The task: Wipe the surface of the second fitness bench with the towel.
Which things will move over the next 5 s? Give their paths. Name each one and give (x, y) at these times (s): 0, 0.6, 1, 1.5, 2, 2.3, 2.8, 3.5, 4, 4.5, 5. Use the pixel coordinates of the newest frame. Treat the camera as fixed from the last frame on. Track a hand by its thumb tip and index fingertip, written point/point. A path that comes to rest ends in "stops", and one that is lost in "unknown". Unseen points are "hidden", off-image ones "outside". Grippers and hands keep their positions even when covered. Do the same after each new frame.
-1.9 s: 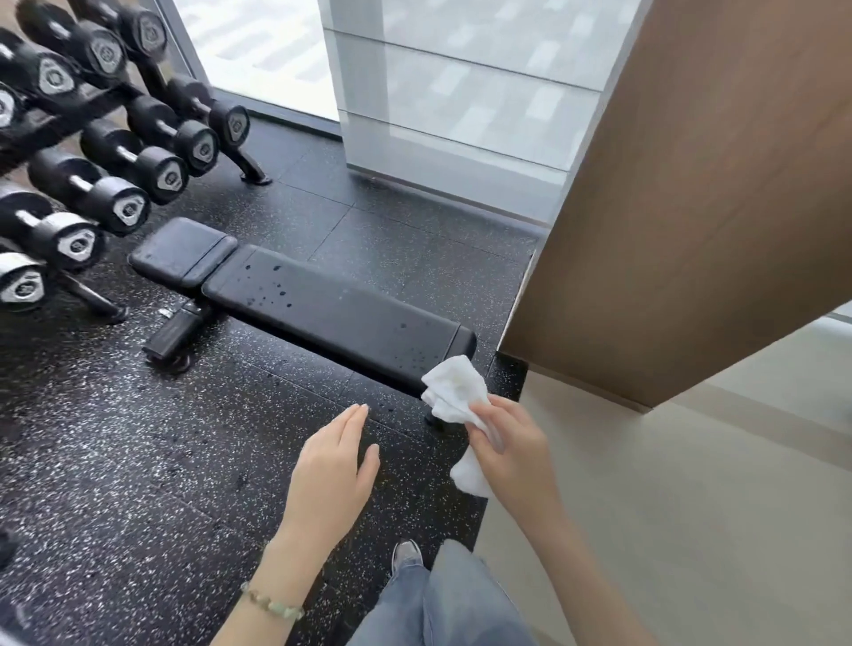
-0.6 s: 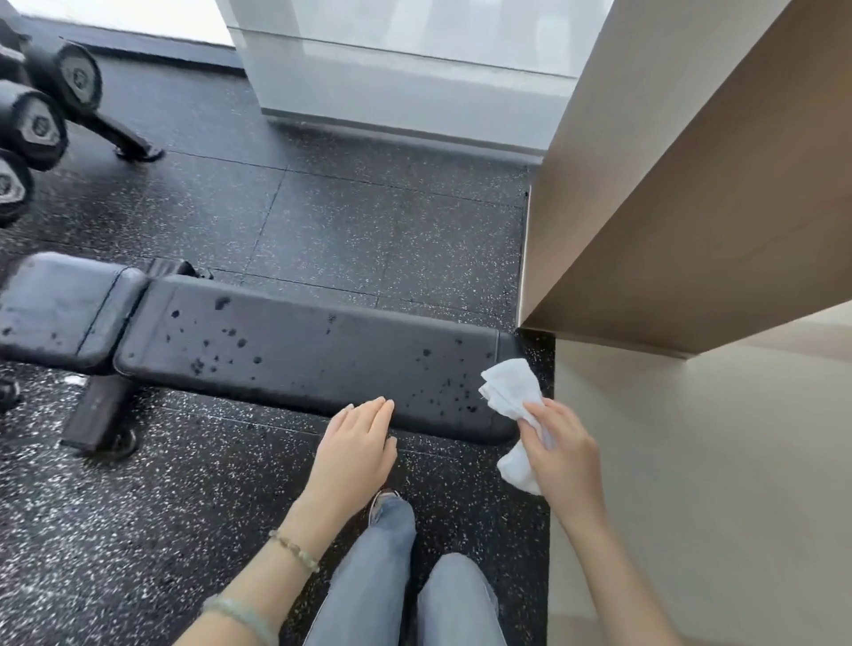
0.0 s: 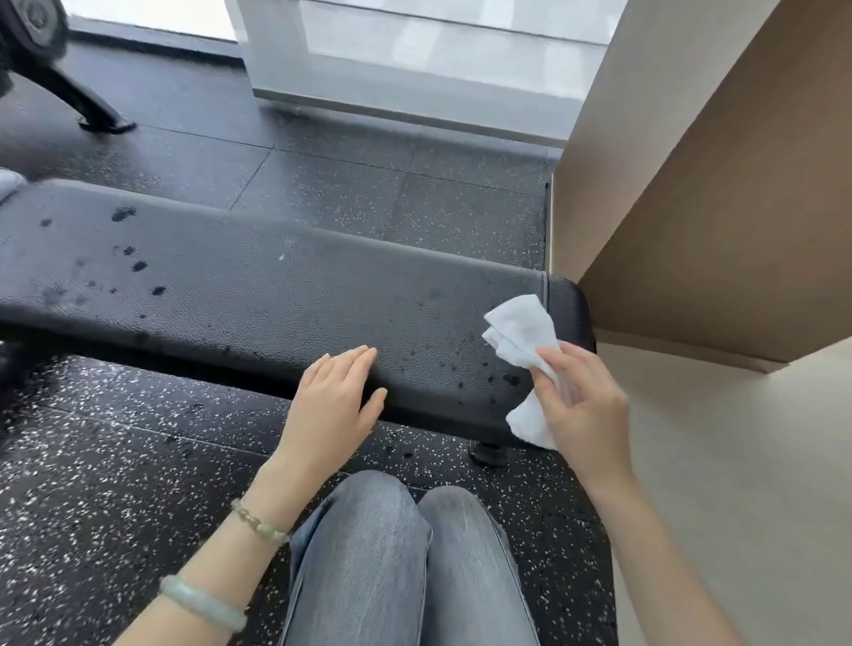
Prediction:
white towel: (530, 362) (479, 360) (490, 374) (504, 357) (540, 350) (544, 383) (546, 367) (528, 294) (493, 284) (453, 299) (433, 310)
left hand: (379, 389)/(366, 356) (392, 403)/(368, 366) (394, 405)/(368, 367) (396, 402)/(370, 370) (398, 392)/(363, 363) stops
right hand: (536, 375)/(535, 353) (455, 373)/(457, 338) (466, 390)/(470, 364) (477, 361)/(480, 329) (514, 349)/(520, 318) (522, 395)/(528, 370) (526, 371)/(539, 336) (511, 291)/(514, 266) (467, 283)/(466, 262) (429, 304)/(425, 277) (413, 319)/(404, 290)

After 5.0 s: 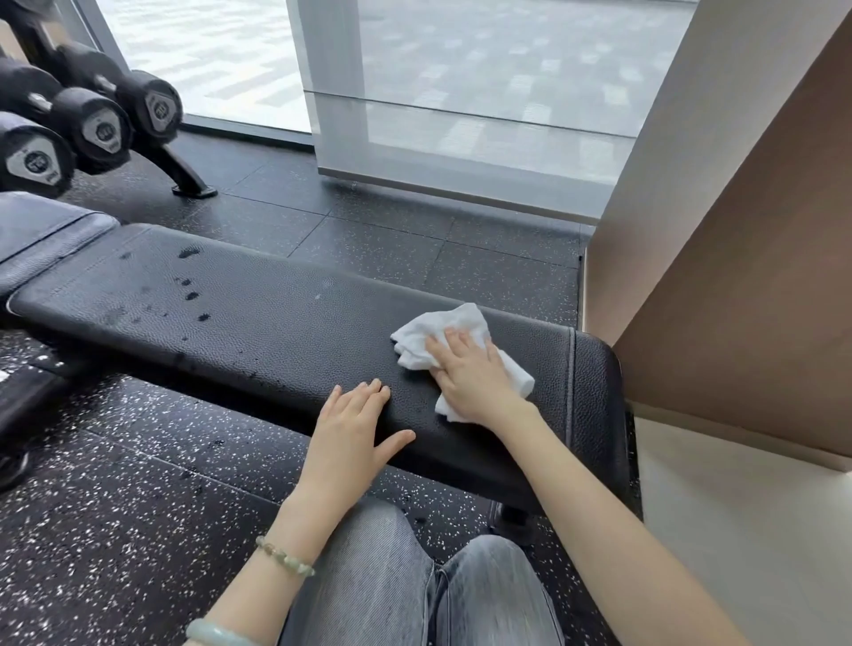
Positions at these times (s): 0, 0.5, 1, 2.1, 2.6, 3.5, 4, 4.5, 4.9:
white towel: (457, 354) (464, 407) (490, 424) (451, 393) (437, 386) (436, 408) (383, 362) (348, 354) (392, 304)
left hand: (409, 433)/(381, 406) (410, 433)/(383, 404) (405, 437)/(383, 388) (373, 439)/(356, 387) (377, 434)/(359, 380) (381, 432)/(368, 376) (262, 377)/(261, 341) (242, 387)/(259, 321) (219, 426)/(252, 350)
right hand: (435, 361)/(429, 333) (438, 417)/(430, 382) (465, 441)/(456, 395) (429, 402)/(420, 371) (414, 395)/(404, 363) (408, 417)/(400, 378) (359, 366)/(357, 336) (326, 352)/(335, 322) (369, 299)/(383, 283)

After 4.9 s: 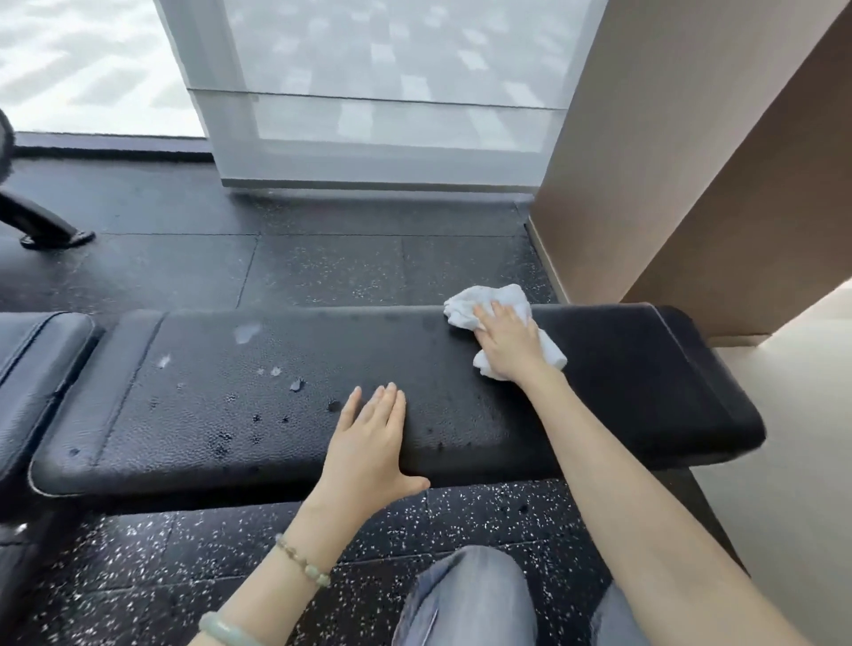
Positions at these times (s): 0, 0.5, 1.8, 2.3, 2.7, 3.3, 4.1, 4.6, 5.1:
white towel: (501, 326) (495, 382) (542, 402) (501, 394) (387, 356) (346, 337) (426, 411) (353, 420) (275, 406)
left hand: (421, 516)/(389, 420) (411, 521)/(383, 425) (430, 475)/(401, 380) (352, 468)/(305, 397) (314, 477)/(254, 392) (310, 473)/(256, 394) (229, 468)/(196, 436) (196, 488)/(160, 447) (175, 471)/(165, 426)
right hand: (478, 328)/(475, 307) (468, 384)/(466, 357) (519, 401)/(516, 372) (479, 394)/(477, 362) (368, 366)/(360, 334) (325, 346)/(317, 324) (402, 424)/(398, 389) (331, 434)/(330, 388) (251, 419)/(244, 382)

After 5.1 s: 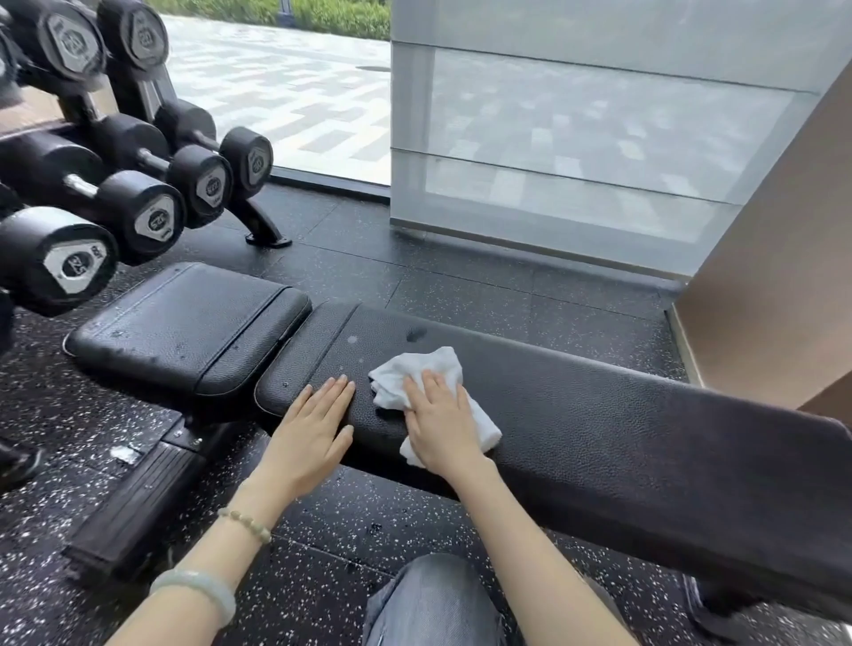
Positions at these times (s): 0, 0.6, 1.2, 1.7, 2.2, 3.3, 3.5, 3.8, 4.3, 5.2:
white towel: (431, 398) (437, 395) (466, 345) (457, 388) (393, 400) (529, 413) (439, 422) (530, 402) (434, 343) (361, 389)
left hand: (348, 423)/(345, 388) (361, 428)/(348, 389) (362, 430)/(353, 383) (363, 434)/(352, 381) (349, 453)/(343, 406) (365, 441)/(346, 389) (366, 439)/(348, 387) (357, 436)/(349, 387) (299, 424)/(288, 378) (230, 415)/(233, 361)
right hand: (413, 402)/(411, 371) (420, 399)/(417, 365) (450, 344)/(449, 324) (441, 393)/(432, 363) (365, 421)/(366, 389) (504, 424)/(505, 380) (427, 436)/(408, 398) (514, 404)/(504, 371) (417, 346)/(414, 323) (349, 382)/(367, 362)

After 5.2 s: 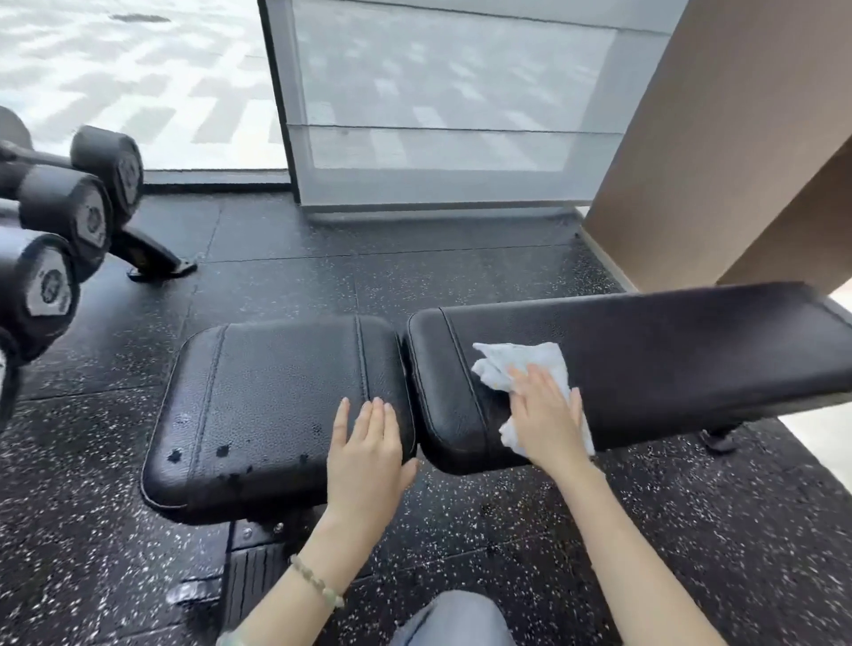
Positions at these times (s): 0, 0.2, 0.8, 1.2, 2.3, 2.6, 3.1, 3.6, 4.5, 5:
white towel: (531, 390) (565, 383) (569, 384) (452, 348) (357, 335) (365, 375) (344, 369) (324, 337) (214, 412) (217, 421)
left hand: (404, 477)/(376, 420) (405, 479)/(376, 420) (405, 471)/(378, 415) (407, 474)/(380, 414) (387, 501)/(345, 431) (390, 505)/(349, 432) (375, 503)/(334, 441) (210, 516)/(164, 491) (217, 529)/(162, 494) (212, 520)/(156, 484)
right hand: (521, 389)/(513, 364) (552, 381)/(549, 359) (551, 389)/(544, 361) (433, 353)/(424, 332) (339, 339)/(329, 322) (346, 388)/(331, 364) (330, 381)/(309, 360) (300, 347)/(290, 326) (205, 427)/(172, 409) (201, 443)/(166, 426)

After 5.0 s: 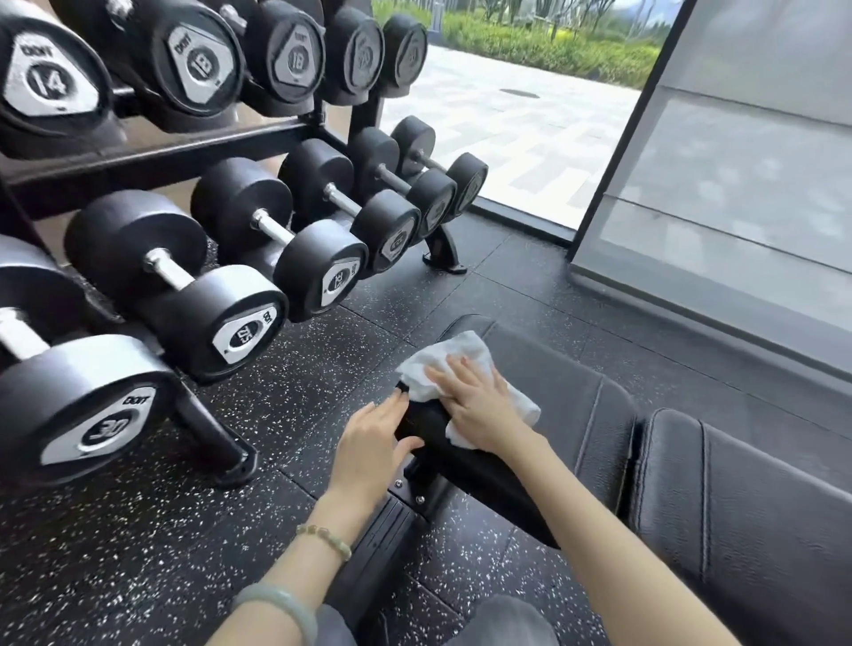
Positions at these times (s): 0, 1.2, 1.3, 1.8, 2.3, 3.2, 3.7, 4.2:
white towel: (461, 382) (446, 408) (461, 419) (469, 410) (497, 424) (585, 432) (540, 420) (435, 428)
left hand: (418, 449)/(406, 396) (379, 436)/(405, 395) (366, 438)/(402, 391) (397, 442)/(401, 402) (432, 459)/(407, 409) (442, 442)/(406, 405) (385, 435)/(409, 394) (364, 413)/(395, 375)
right hand: (444, 390)/(429, 362) (410, 428)/(425, 406) (437, 448)/(445, 422) (438, 416)/(449, 403) (460, 422)/(462, 394) (559, 428)/(558, 397) (512, 421)/(511, 388) (392, 441)/(412, 401)

